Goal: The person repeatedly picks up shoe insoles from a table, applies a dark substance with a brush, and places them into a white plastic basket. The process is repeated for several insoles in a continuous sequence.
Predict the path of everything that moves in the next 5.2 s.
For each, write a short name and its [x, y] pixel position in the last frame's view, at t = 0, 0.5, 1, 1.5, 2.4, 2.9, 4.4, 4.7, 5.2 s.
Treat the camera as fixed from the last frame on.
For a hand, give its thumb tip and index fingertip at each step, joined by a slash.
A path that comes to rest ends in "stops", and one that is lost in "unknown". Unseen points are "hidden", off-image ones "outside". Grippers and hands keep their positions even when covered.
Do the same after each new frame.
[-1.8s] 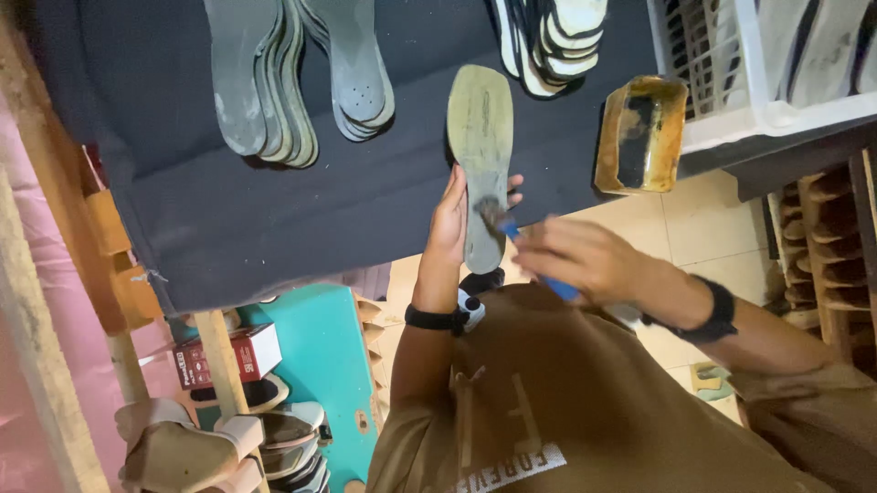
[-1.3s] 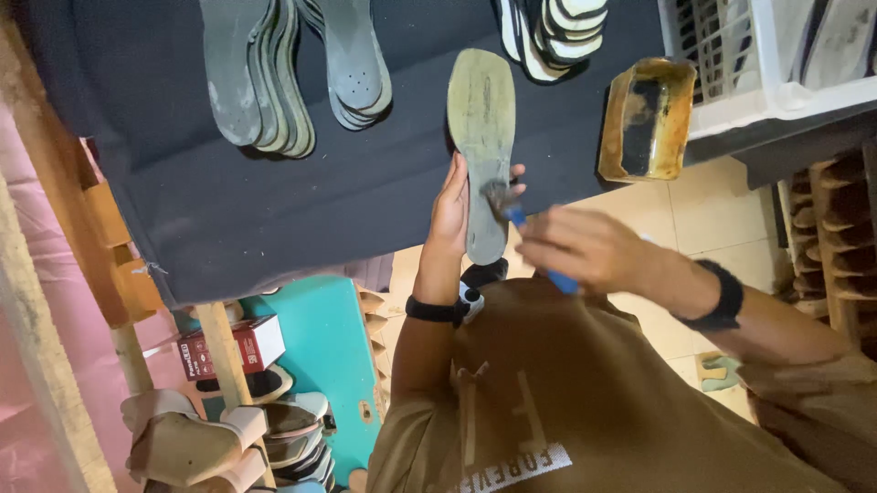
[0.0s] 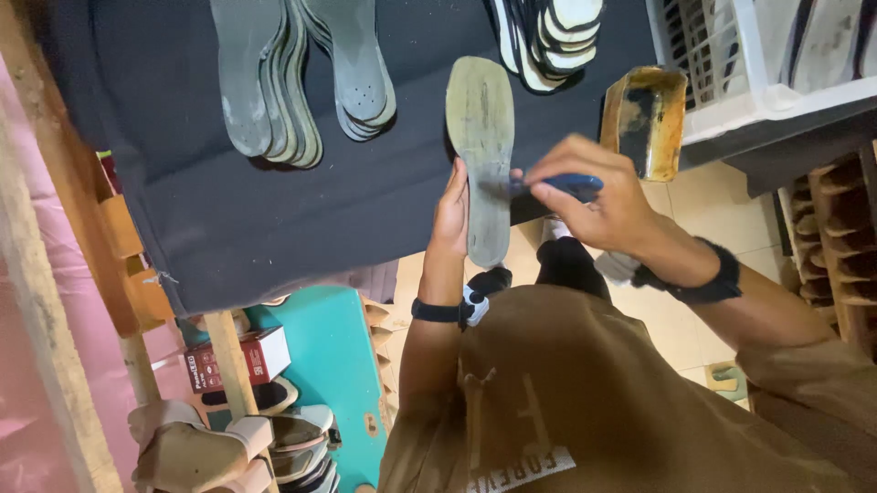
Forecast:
yellowish grey insole: [484, 159] [482, 161] [486, 167] [494, 168] [507, 186] [508, 185] [503, 187] [497, 174] [491, 187]
blue-handled brush: [545, 185] [537, 242] [540, 153] [542, 212] [554, 174] [597, 138] [568, 207] [598, 232] [645, 146]
left hand: [457, 160]/[493, 148] [454, 157]/[486, 132] [457, 164]/[494, 147] [467, 163]/[496, 139] [485, 174]/[509, 154] [484, 177]/[507, 153] [479, 164]/[504, 146] [472, 178]/[484, 149] [466, 187]/[477, 158]
right hand: [537, 196]/[531, 187] [534, 256]/[528, 241] [538, 176]/[538, 160] [549, 223]/[541, 209] [557, 184]/[555, 165] [591, 176]/[589, 158] [573, 234]/[567, 228] [618, 246]/[621, 241] [668, 198]/[661, 168]

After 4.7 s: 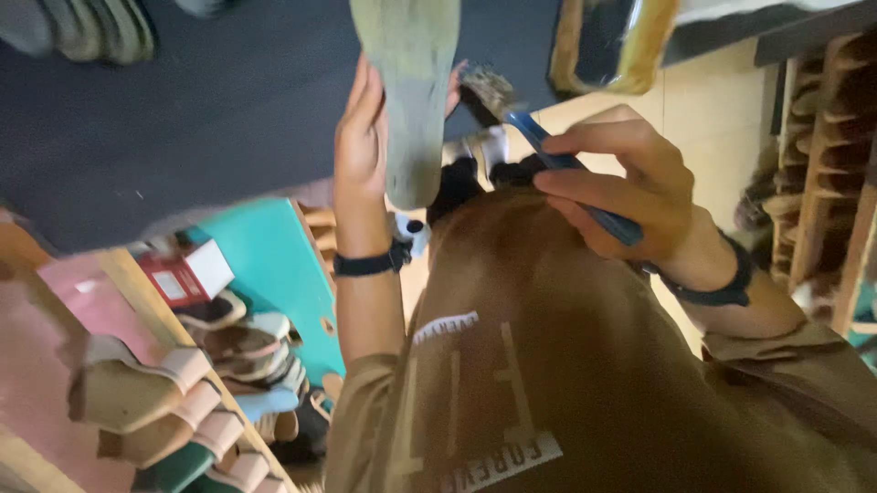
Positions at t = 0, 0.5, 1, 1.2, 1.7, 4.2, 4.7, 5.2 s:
yellowish grey insole: [412, 68] [408, 88] [408, 103] [410, 104] [446, 183] hidden hidden outside
blue-handled brush: [552, 151] [624, 26] [595, 22] [596, 27] [617, 27] stops
left hand: [375, 75]/[394, 29] [370, 89]/[390, 44] [369, 88]/[396, 46] [370, 90]/[399, 49] [404, 170]/[454, 143] [399, 126]/[399, 89] stops
right hand: [548, 180]/[546, 175] [631, 109]/[619, 61] [565, 119]/[595, 48] [525, 160]/[570, 68] [553, 204]/[579, 137] unknown

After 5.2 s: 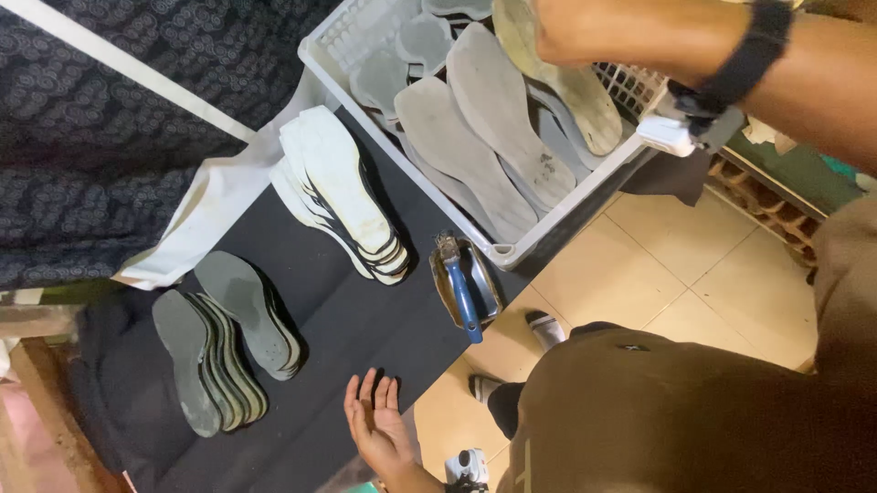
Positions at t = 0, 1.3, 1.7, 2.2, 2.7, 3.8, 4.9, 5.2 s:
yellowish grey insole: [565, 74] hidden hidden hidden hidden [582, 179] stops
blue-handled brush: [460, 288] [460, 288] [460, 288] [460, 288] [460, 288] [460, 288] [472, 295] [488, 292]
dark grey insole: [247, 308] [247, 308] [247, 308] [235, 301] [243, 334] [396, 359] stops
left hand: [355, 401]/[354, 377] outside outside outside outside/[259, 492] [395, 384]/[394, 364] [386, 390]/[391, 366] [378, 398]/[383, 369]
right hand: [551, 42]/[579, 41] [219, 414]/[213, 402] [233, 360]/[239, 337] [231, 369]/[240, 330] [249, 401]/[260, 373] [482, 368]/[474, 347] [478, 356]/[449, 358] [484, 353]/[459, 359]

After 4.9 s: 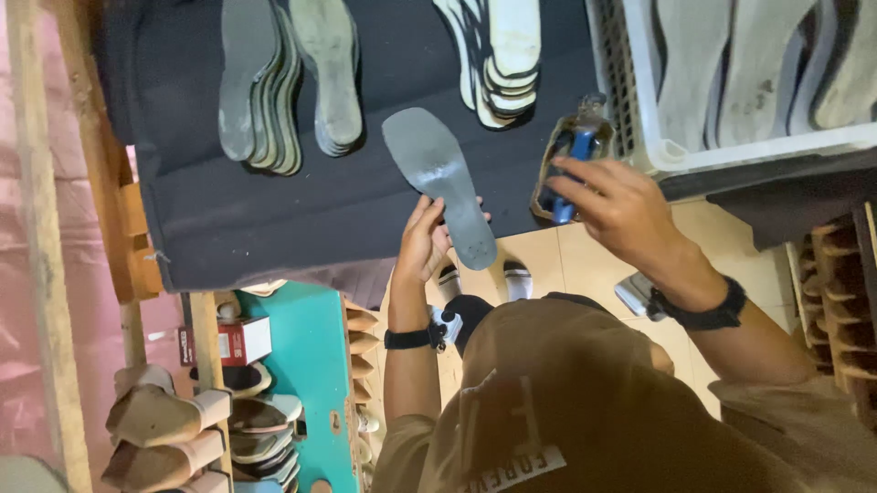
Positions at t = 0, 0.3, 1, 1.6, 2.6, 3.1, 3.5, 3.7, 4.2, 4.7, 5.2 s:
blue-handled brush: [577, 160] [601, 165] [474, 175] [429, 233] [430, 180] [428, 214] [431, 222] [449, 184] [429, 186] [423, 204] [437, 223]
dark grey insole: [445, 188] [434, 190] [392, 216] [354, 205] [340, 210] [350, 212] [349, 211] [347, 209] [362, 200] [377, 190] [378, 191]
left hand: [437, 198]/[450, 182] [426, 199]/[442, 179] [384, 225]/[417, 216] [355, 219]/[380, 199] [341, 216]/[368, 195] [347, 220]/[375, 202] [343, 216]/[372, 199] [341, 215]/[369, 195] [353, 211]/[381, 196] [371, 206]/[399, 190] [368, 204]/[396, 186]
right hand: [578, 205]/[552, 185] [592, 202]/[574, 186] [431, 191]/[434, 167] [382, 239]/[376, 222] [383, 204]/[373, 186] [389, 214]/[383, 198] [401, 221]/[397, 206] [411, 195]/[408, 178] [396, 205]/[388, 185] [393, 230]/[381, 208] [411, 228]/[405, 213]

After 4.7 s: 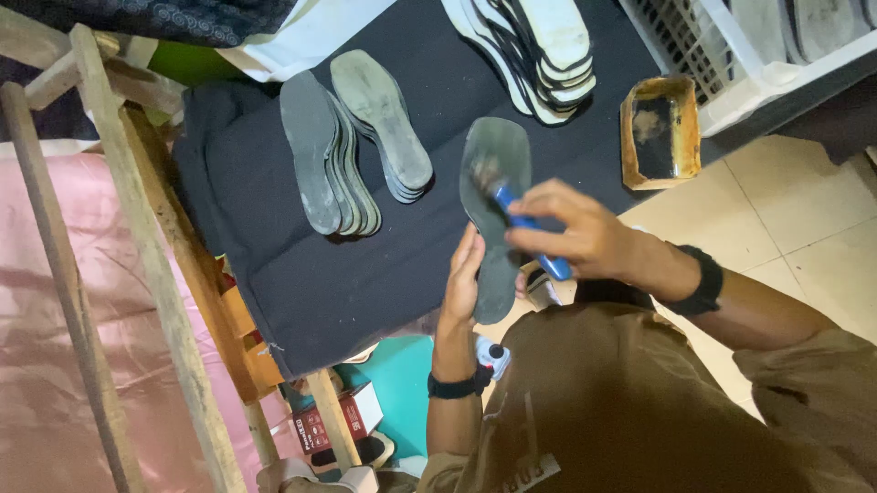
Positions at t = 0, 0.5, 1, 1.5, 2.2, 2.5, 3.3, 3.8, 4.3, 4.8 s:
blue-handled brush: [521, 219] [541, 231] [562, 251] [584, 274] [647, 257] [669, 230] [706, 278] [717, 259] [706, 208] [673, 153]
dark grey insole: [495, 219] [490, 221] [482, 194] [492, 174] [531, 188] [558, 205] [559, 213] [573, 202] [570, 200] [549, 190]
left hand: [477, 238]/[495, 214] [472, 237]/[487, 211] [468, 213]/[481, 186] [476, 192]/[490, 166] [521, 211]/[539, 186] [548, 227]/[557, 203] [551, 235]/[567, 206] [565, 223]/[576, 198] [564, 222]/[567, 196] [539, 217]/[550, 193]
right hand: [526, 251]/[514, 233] [540, 243]/[533, 230] [558, 265]/[547, 249] [586, 287]/[574, 276] [649, 279]/[639, 268] [663, 239]/[662, 227] [707, 286]/[702, 277] [711, 275]/[708, 259] [706, 226]/[698, 205] [670, 174]/[666, 157]

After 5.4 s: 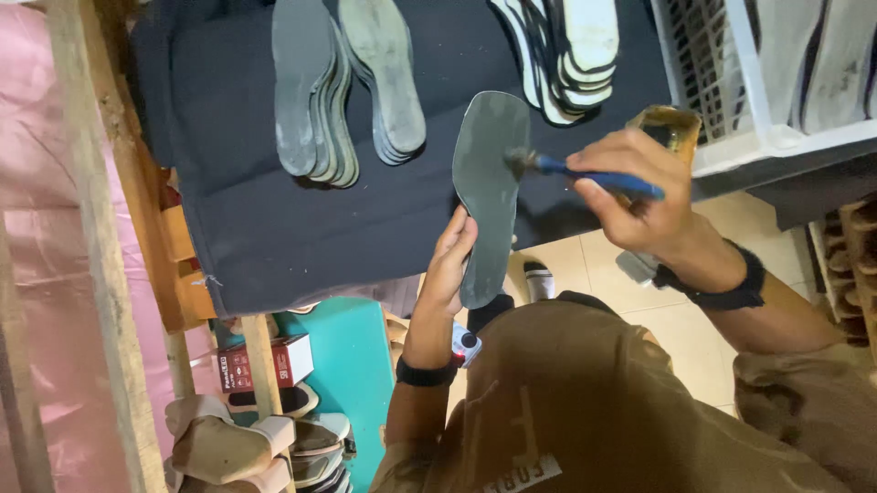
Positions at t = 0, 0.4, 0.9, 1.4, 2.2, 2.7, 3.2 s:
blue-handled brush: [582, 173] [515, 241] [474, 238] [439, 256] [505, 225] [559, 249] [604, 230]
dark grey insole: [489, 196] [460, 202] [425, 224] [415, 236] [440, 207] [453, 165] [483, 160]
left hand: [472, 220]/[487, 195] [441, 225]/[454, 197] [409, 248]/[423, 217] [396, 259]/[413, 230] [423, 228]/[439, 200] [440, 188]/[451, 156] [471, 179]/[475, 149]
right hand: [575, 183]/[577, 169] [515, 251]/[507, 242] [471, 253]/[470, 248] [441, 272]/[433, 264] [505, 236]/[502, 228] [550, 263]/[547, 254] [593, 248]/[589, 235]

